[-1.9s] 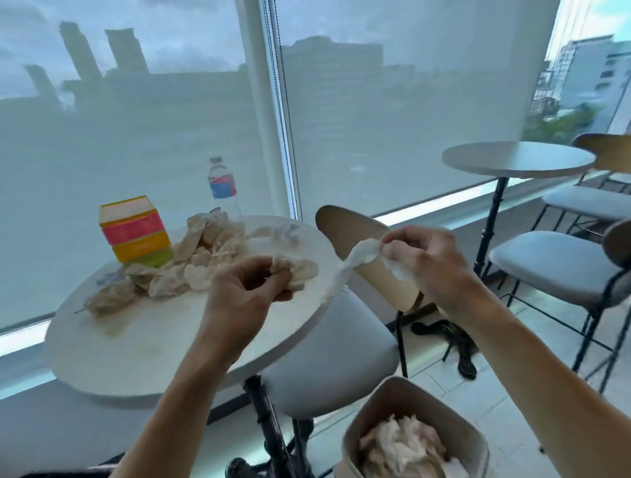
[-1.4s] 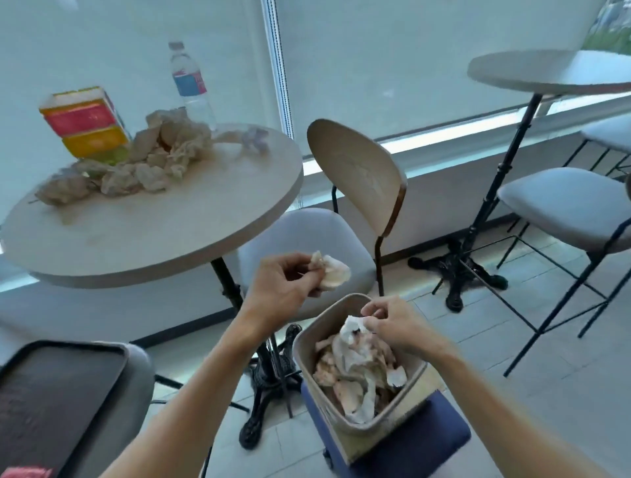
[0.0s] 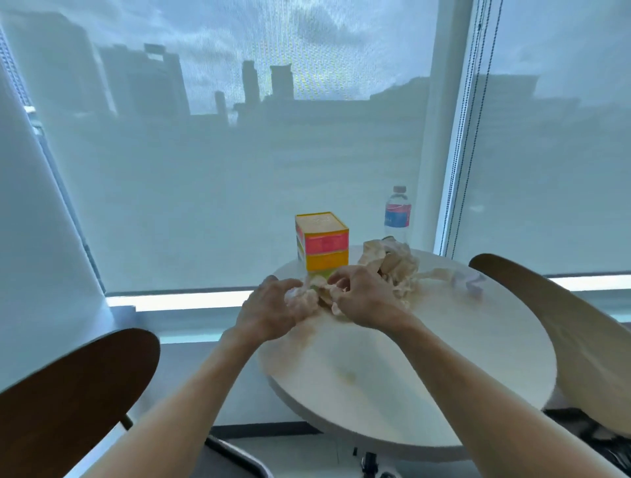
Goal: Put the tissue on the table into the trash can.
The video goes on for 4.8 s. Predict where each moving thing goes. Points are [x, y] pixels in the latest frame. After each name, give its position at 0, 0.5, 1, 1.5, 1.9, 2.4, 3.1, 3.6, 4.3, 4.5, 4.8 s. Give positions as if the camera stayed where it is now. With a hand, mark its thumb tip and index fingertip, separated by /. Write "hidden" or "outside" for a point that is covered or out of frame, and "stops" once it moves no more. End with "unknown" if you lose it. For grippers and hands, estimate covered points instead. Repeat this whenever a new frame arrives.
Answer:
crumpled stained tissue: [302, 299] [288, 281] [326, 268] [527, 289] outside outside hidden hidden hidden hidden hidden
twisted white tissue: [330, 294] [322, 291] [374, 232] [621, 323] outside outside hidden hidden hidden hidden hidden
crumpled lavender paper ball: [295, 286] [295, 286] [295, 286] [295, 286] [295, 286] [295, 286] [295, 286] [300, 285] [297, 277] [307, 279] [323, 276]
small beige tissue scrap: hidden hidden hidden [350, 294] [350, 294] [350, 294] [350, 294] [350, 294] [341, 282] [339, 279] [352, 263]
left hand: [314, 307]/[302, 284] [295, 285]/[294, 280] [337, 274]/[334, 262] [521, 306]/[536, 286] outside outside [508, 377]/[502, 364] [319, 284]/[304, 277] [305, 273]/[300, 278] [307, 275]/[306, 279] [325, 272]/[324, 278]
right hand: [331, 288]/[327, 280] [328, 292]/[322, 285] [369, 220]/[366, 222] [577, 281]/[578, 286] outside outside [518, 353]/[508, 351] [377, 298]/[370, 300] [352, 293]/[338, 285] [343, 279]/[335, 272] [350, 256]/[347, 250]

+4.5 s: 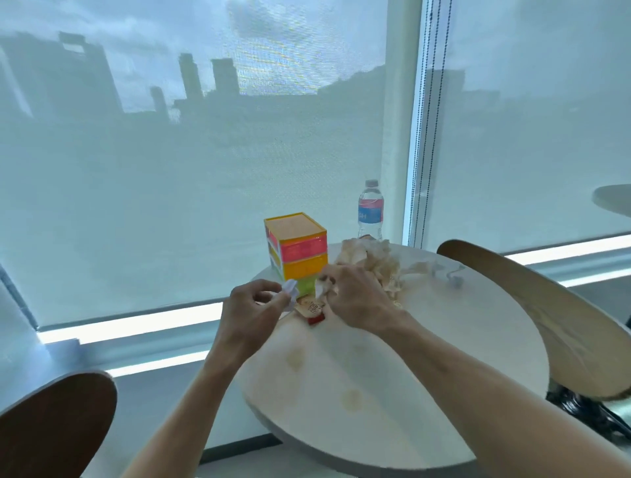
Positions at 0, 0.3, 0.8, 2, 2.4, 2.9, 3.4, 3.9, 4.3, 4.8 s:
crumpled lavender paper ball: [289, 292] [307, 287] [411, 304] outside stops
small beige tissue scrap: [323, 287] [340, 270] [503, 317] hidden hidden hidden hidden hidden hidden hidden
disposable fork: [284, 321] [284, 321] [284, 321] [284, 321] [284, 321] [284, 321] [290, 310] [306, 310] [318, 320] [438, 361]
red-brown sauce packet: [311, 309] [311, 309] [311, 309] [311, 309] [311, 309] [311, 309] [307, 304] [334, 286] [406, 304] outside
left hand: [289, 288]/[289, 292] [313, 285]/[310, 290] [434, 310]/[438, 309] outside [527, 364]/[513, 344] [287, 317]/[279, 297] [287, 308]/[285, 304] [298, 317]/[294, 318] [321, 326]/[319, 327] [483, 408]/[481, 414]
right hand: [328, 286]/[318, 279] [336, 263]/[332, 256] [489, 301]/[494, 301] outside [541, 318]/[531, 311] [367, 292]/[354, 290] [300, 316]/[305, 301] [347, 278]/[338, 278] [412, 296]/[401, 292] [597, 386]/[589, 392]

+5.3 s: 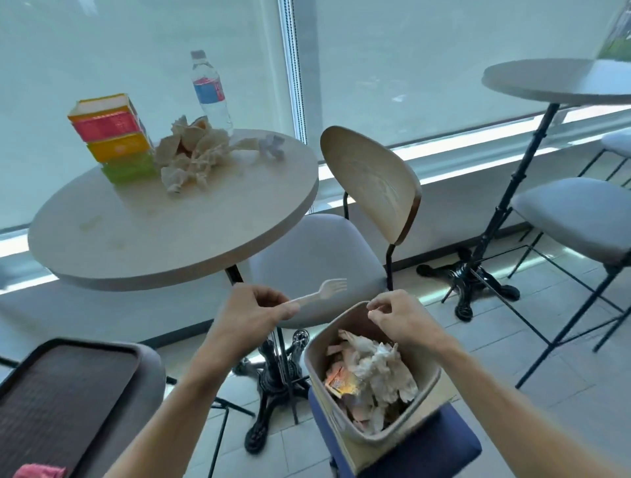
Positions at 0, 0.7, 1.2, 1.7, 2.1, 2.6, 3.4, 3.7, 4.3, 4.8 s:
disposable fork: [315, 295] [327, 358] stops
small white tissue ball: [175, 178] [175, 178] [171, 173] [165, 178] [148, 179] [179, 165] [356, 300] [358, 350] [352, 392] [352, 392]
crumpled beige napkin: [204, 163] [204, 163] [204, 163] [207, 164] [194, 153] [227, 110] [384, 322] [387, 360] [379, 357] [379, 357]
left hand: [301, 305]/[295, 312] [304, 267]/[300, 258] [169, 175]/[169, 161] [160, 177]/[162, 176] [145, 178]/[146, 171] [183, 163]/[180, 155] [363, 313]/[369, 299] [369, 369]/[377, 349] [284, 233]/[291, 219] [161, 146]/[163, 142]
right hand: [369, 310]/[364, 308] [298, 203]/[294, 201] [202, 164]/[198, 168] [210, 169]/[199, 144] [200, 152]/[195, 154] [224, 102]/[232, 103] [391, 329]/[384, 319] [400, 329]/[379, 316] [311, 198]/[296, 196] [218, 141]/[205, 145]

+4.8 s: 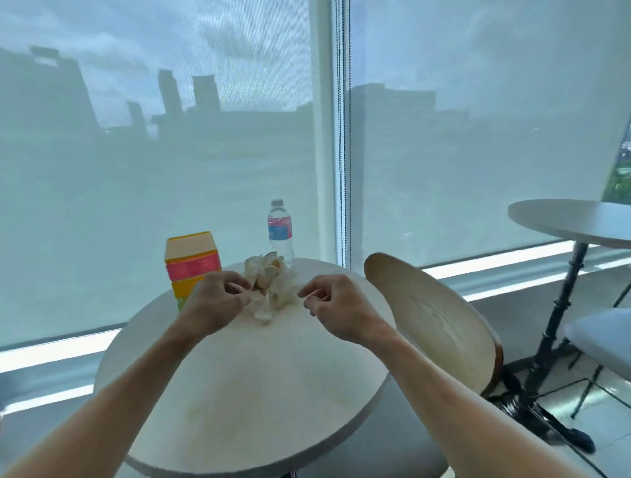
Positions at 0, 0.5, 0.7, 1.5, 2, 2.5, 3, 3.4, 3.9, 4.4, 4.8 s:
flat white paper lid: hidden [252, 271] [252, 271] [287, 279] [413, 347] outside outside stops
small white tissue: [266, 266] [262, 266] [259, 265] [343, 264] [464, 449] hidden hidden hidden hidden hidden hidden
crumpled thin white tissue: [263, 307] [263, 307] [263, 307] [263, 307] [263, 307] [263, 307] [263, 307] [263, 307] [261, 304] [252, 296] [267, 299]
white tissue strip: [311, 287] [311, 287] [311, 287] [311, 287] [311, 287] [311, 287] [311, 287] [311, 287] [311, 287] [288, 284] [302, 267]
left hand: [250, 294]/[254, 290] [251, 282]/[246, 287] [250, 281]/[244, 295] [286, 295]/[282, 299] [434, 402]/[431, 396] outside outside/[464, 476] [315, 336]/[311, 327] [265, 299]/[266, 294] [248, 289]/[242, 297] [261, 291]/[256, 299]
right hand: [312, 296]/[298, 299] [252, 272]/[264, 249] [250, 265]/[260, 253] [361, 246]/[356, 249] [475, 417]/[468, 418] outside/[523, 459] [449, 403]/[438, 400] [364, 312]/[355, 313] [316, 292]/[314, 268] [291, 281]/[298, 287] [310, 263]/[314, 257]

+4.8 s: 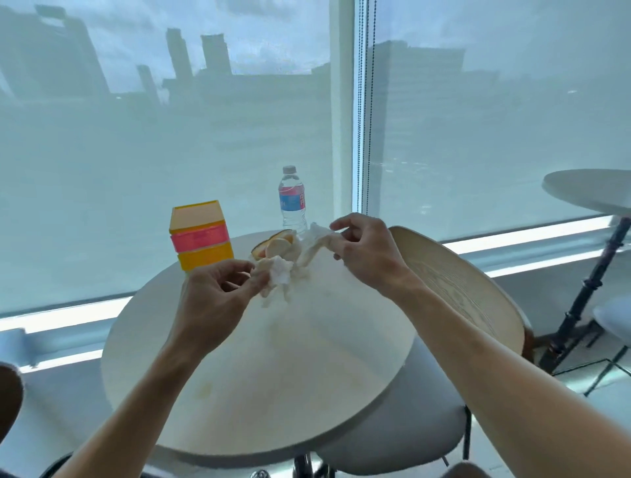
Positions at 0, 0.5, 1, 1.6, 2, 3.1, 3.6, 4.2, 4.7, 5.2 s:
crumpled thin white tissue: [276, 275] [380, 318] [486, 443] outside stops
white tissue strip: [314, 240] [435, 332] outside hidden hidden hidden hidden hidden hidden hidden
small stained tissue wad: hidden [262, 277] [262, 277] [262, 277] [262, 277] [261, 271] [305, 280] [469, 427] outside hidden
twisted lavender paper scrap: [360, 262] [360, 262] [360, 262] [360, 262] [360, 262] [346, 259] [353, 243] [472, 431] outside outside
left hand: [269, 267]/[263, 274] [398, 333]/[385, 324] outside outside [433, 362]/[432, 360] [267, 267]/[261, 272] [312, 276]/[306, 285] [488, 427]/[466, 440] outside [464, 430]/[431, 403]
right hand: [324, 236]/[328, 230] [457, 330]/[454, 332] outside [516, 445]/[505, 433] [433, 315]/[427, 313] [343, 258]/[341, 253] [350, 245]/[346, 238] [502, 464]/[491, 445] outside/[505, 466] [452, 390]/[434, 372]

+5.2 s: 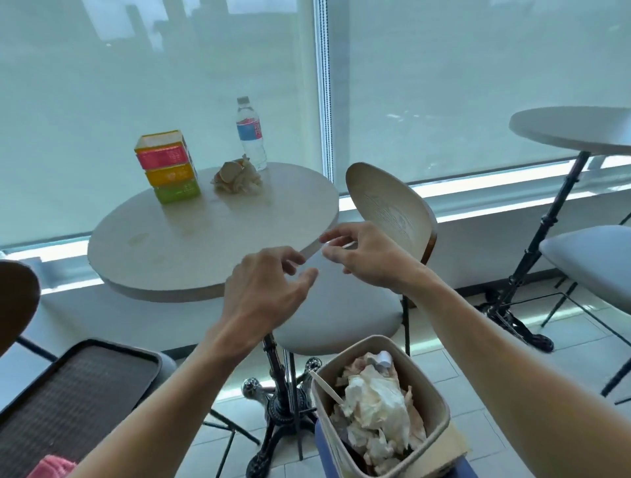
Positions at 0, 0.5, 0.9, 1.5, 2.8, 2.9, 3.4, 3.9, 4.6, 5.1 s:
small cup with peeled yellow lid: [230, 172] [230, 172] [235, 166] [215, 154] [276, 206] [294, 219] [345, 305] [380, 385] [380, 385] hidden
crumpled white tissue: [249, 180] [249, 180] [249, 180] [239, 176] [326, 198] [347, 224] [392, 396] hidden hidden hidden
left hand: [320, 265]/[307, 255] [222, 184]/[217, 182] [226, 165]/[224, 154] [199, 140]/[200, 146] [262, 193]/[261, 188] [285, 208]/[282, 207] [347, 313]/[349, 309] [359, 378]/[361, 350] [258, 200]/[260, 195] [227, 184]/[223, 167]
right hand: [324, 247]/[318, 239] [263, 186]/[258, 183] [245, 177]/[247, 171] [222, 186]/[240, 158] [317, 185]/[322, 183] [339, 207]/[344, 206] [387, 385]/[385, 374] [394, 321]/[391, 318] [295, 185]/[293, 186] [251, 176]/[249, 178]

